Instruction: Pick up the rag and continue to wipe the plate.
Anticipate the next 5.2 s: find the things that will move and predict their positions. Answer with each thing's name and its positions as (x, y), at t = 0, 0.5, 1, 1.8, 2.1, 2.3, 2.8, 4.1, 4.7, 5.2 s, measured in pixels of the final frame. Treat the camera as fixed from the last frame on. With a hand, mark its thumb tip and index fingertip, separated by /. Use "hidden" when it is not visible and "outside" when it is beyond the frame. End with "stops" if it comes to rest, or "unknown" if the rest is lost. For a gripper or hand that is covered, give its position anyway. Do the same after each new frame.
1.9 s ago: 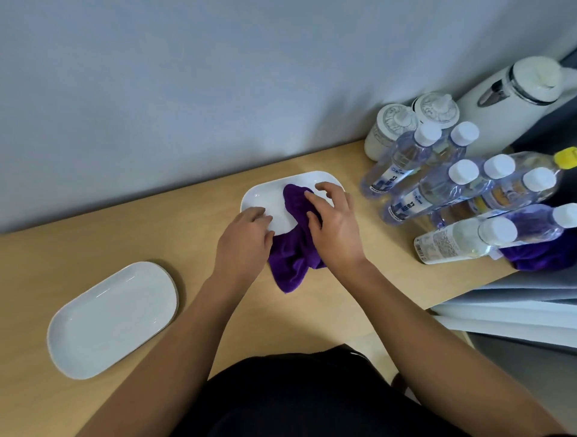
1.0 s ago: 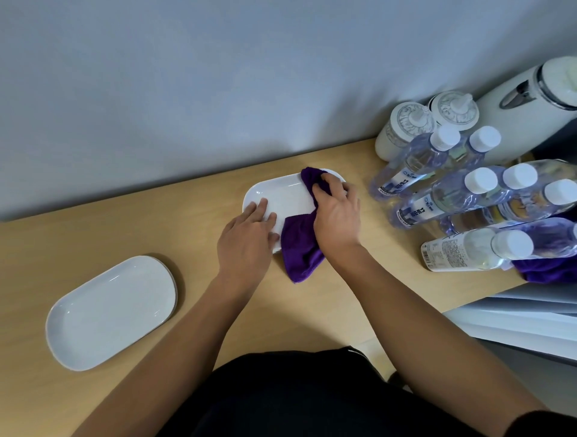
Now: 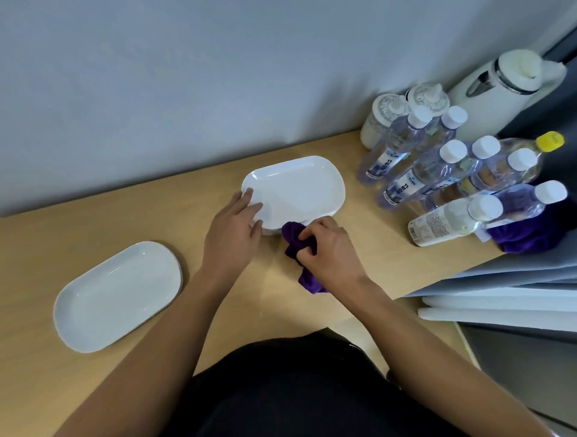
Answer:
purple rag: (302, 254) (244, 289) (236, 302) (167, 292) (137, 301) (132, 303) (130, 319) (150, 311) (132, 335) (169, 320)
white oval plate: (117, 296) (117, 296) (118, 297) (110, 289) (112, 284) (107, 288) (111, 297) (120, 298) (119, 297) (123, 292)
left hand: (255, 223)/(259, 205) (119, 286)/(123, 268) (50, 335)/(55, 321) (39, 311)/(50, 306) (34, 302)/(52, 283) (22, 301)/(46, 287) (38, 296)/(49, 290) (48, 287)/(66, 275) (33, 297)/(59, 287) (39, 296)/(66, 282)
right hand: (308, 251)/(302, 238) (204, 284)/(202, 267) (197, 293)/(201, 276) (130, 288)/(132, 253) (91, 311)/(72, 273) (83, 315)/(61, 291) (80, 334)/(54, 314) (115, 308)/(95, 282) (87, 346)/(74, 330) (187, 306)/(168, 286)

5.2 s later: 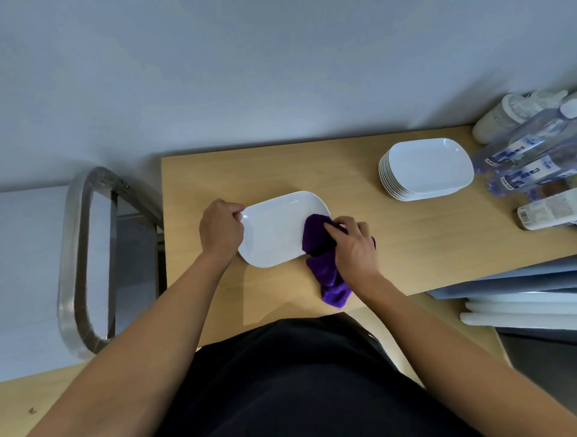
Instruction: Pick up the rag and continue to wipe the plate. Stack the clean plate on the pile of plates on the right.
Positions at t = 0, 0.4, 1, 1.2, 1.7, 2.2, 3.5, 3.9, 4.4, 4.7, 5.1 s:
purple rag: (326, 256) (346, 248) (365, 230) (363, 230) (326, 202) (310, 197) (325, 224) (315, 195) (319, 223) (358, 209) (374, 229)
white oval plate: (283, 229) (299, 220) (298, 222) (302, 220) (353, 202) (328, 197) (298, 201) (304, 224) (312, 228) (366, 208) (430, 174)
left hand: (229, 219)/(245, 212) (281, 212)/(284, 199) (311, 244)/(317, 225) (318, 240)/(323, 229) (345, 184)/(359, 180) (316, 182)/(333, 172) (281, 182)/(298, 174) (286, 198)/(308, 196) (301, 206)/(317, 196) (350, 184)/(365, 174) (421, 187)/(425, 183)
right hand: (346, 245)/(327, 227) (376, 224)/(371, 202) (392, 217)/(386, 197) (389, 215)/(383, 195) (365, 188)/(357, 156) (335, 181)/(328, 155) (305, 261)/(291, 256) (323, 192)/(319, 174) (332, 226)/(327, 211) (383, 193)/(380, 176) (432, 189)/(429, 179)

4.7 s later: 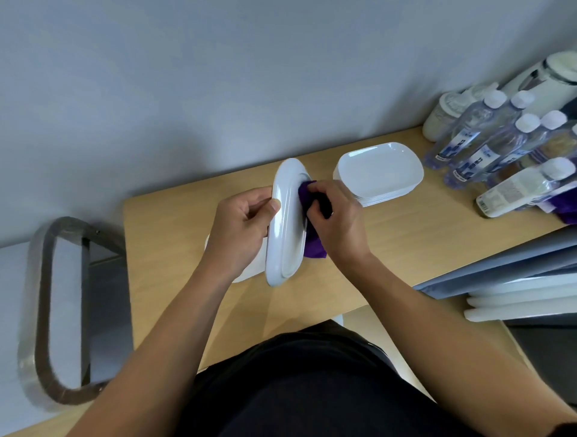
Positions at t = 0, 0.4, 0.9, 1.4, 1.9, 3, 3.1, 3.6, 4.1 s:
purple rag: (313, 222) (337, 238) (337, 238) (337, 238) (337, 238) (337, 237) (337, 242) (363, 225) (369, 202)
white oval plate: (288, 222) (352, 182) (379, 168) (390, 160) (382, 168) stops
left hand: (274, 201)/(286, 190) (353, 193)/(359, 189) (389, 178)/(386, 169) (349, 170)/(347, 161) (347, 174)/(339, 165) (341, 226)/(335, 215) (343, 227)/(333, 215) (375, 190)/(384, 194) (344, 173)/(353, 170)
right hand: (319, 204)/(313, 189) (372, 193)/(370, 184) (423, 159)/(417, 146) (436, 153)/(427, 138) (424, 164)/(417, 149) (376, 204)/(363, 199) (375, 208)/(362, 203) (384, 189)/(372, 193) (383, 179)/(375, 184)

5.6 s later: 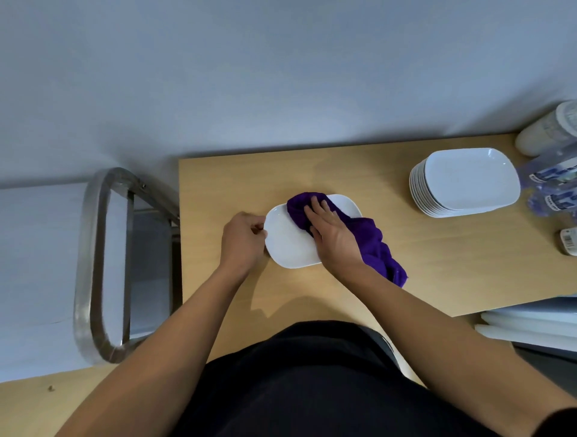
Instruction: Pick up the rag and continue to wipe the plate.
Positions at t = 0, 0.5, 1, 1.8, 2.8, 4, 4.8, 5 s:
purple rag: (359, 236) (331, 249) (335, 266) (342, 252) (342, 285) (374, 268) (331, 225) (334, 230)
white oval plate: (311, 231) (312, 235) (306, 245) (309, 244) (309, 241) (312, 228) (301, 235) (308, 226)
left hand: (260, 235)/(271, 232) (255, 225)/(270, 225) (260, 228)/(268, 219) (266, 227)/(277, 219) (259, 236)/(259, 243) (335, 240)/(327, 249) (305, 225)/(323, 216) (304, 226)/(323, 220)
right hand: (319, 229)/(310, 207) (292, 246)/(273, 226) (297, 279)/(274, 272) (307, 265)/(282, 242) (297, 289)/(275, 275) (393, 253)/(381, 230) (330, 236)/(322, 201) (346, 221)/(346, 185)

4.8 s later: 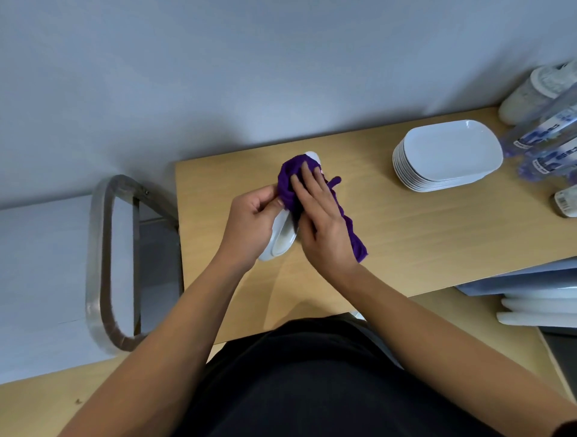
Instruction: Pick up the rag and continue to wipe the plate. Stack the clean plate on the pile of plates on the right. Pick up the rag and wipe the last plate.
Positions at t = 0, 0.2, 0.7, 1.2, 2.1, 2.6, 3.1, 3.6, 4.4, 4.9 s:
purple rag: (311, 200) (318, 209) (310, 247) (319, 201) (319, 237) (319, 237) (319, 237) (319, 237) (332, 236) (377, 195)
white oval plate: (286, 214) (291, 205) (292, 189) (306, 196) (319, 180) (392, 166) (462, 145) (455, 149) stops
left hand: (283, 198)/(298, 188) (283, 200)/(298, 192) (279, 185)/(284, 167) (299, 195)/(317, 182) (314, 197)/(325, 181) (394, 191)/(372, 169) (412, 160)/(419, 132) (414, 162)/(411, 140) (328, 225)/(307, 209) (365, 183)/(369, 178)
right hand: (311, 210)/(298, 176) (327, 197)/(324, 164) (304, 241)/(309, 244) (328, 202)/(327, 171) (341, 200)/(336, 182) (445, 169)/(441, 148) (519, 146)/(518, 122) (505, 153)/(503, 129) (362, 206)/(347, 194) (375, 200)/(373, 172)

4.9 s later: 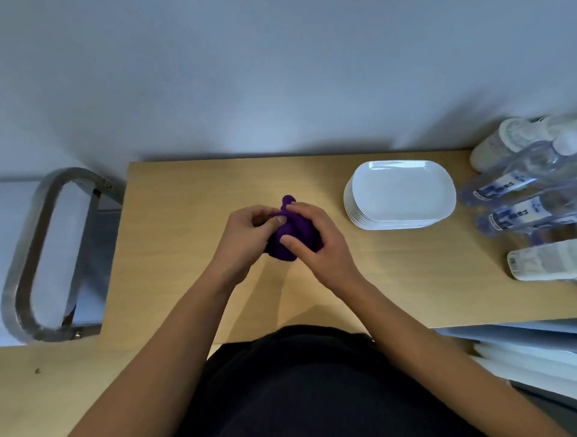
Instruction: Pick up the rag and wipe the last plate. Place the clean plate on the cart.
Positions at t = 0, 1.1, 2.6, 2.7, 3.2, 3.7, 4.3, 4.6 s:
purple rag: (291, 232) (393, 184) (360, 278) stops
white oval plate: (404, 191) (404, 191) (404, 191) (404, 191) (403, 192) (396, 193) (115, 328) outside
left hand: (281, 218)/(287, 212) (361, 202)/(364, 205) (345, 215)/(350, 199) (359, 208)/(360, 192) (361, 197)/(356, 189) (346, 202)/(343, 187) (42, 387)/(18, 365) outside
right hand: (283, 238)/(289, 208) (389, 203)/(390, 174) (385, 253)/(385, 236) (413, 232)/(414, 215) (451, 200)/(450, 182) (449, 198)/(450, 177) (186, 296)/(175, 260) outside

